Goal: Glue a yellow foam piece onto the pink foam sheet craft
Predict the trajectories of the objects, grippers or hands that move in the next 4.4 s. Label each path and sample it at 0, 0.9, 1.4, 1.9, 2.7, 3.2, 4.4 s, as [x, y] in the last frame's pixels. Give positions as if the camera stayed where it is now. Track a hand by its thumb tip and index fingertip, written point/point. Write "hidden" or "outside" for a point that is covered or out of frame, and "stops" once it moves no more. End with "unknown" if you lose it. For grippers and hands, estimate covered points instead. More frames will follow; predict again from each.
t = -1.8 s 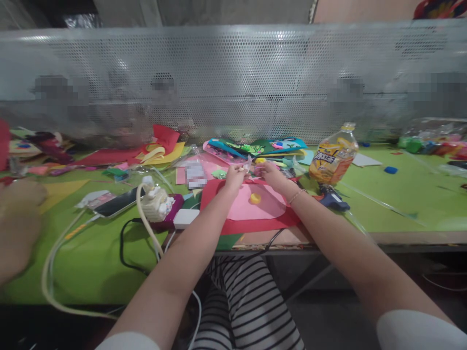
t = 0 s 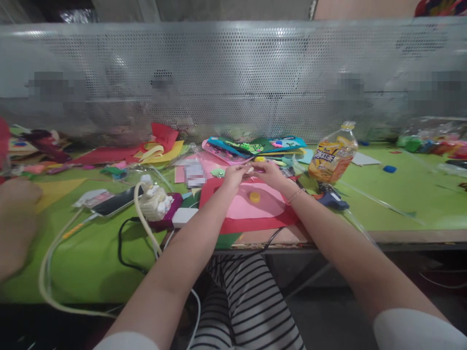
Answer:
right hand: [250, 174]/[245, 169] [253, 171]/[249, 165] [253, 169]/[251, 168] [254, 169]/[252, 157] [255, 173]/[249, 171] [262, 159]/[261, 153] [255, 169]/[254, 171]

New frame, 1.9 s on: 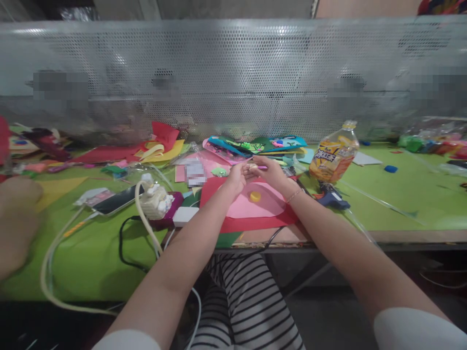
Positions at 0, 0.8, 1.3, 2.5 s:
right hand: [254, 169]/[252, 157] [255, 172]/[249, 170] [263, 158]/[262, 152] [256, 168]/[254, 170]

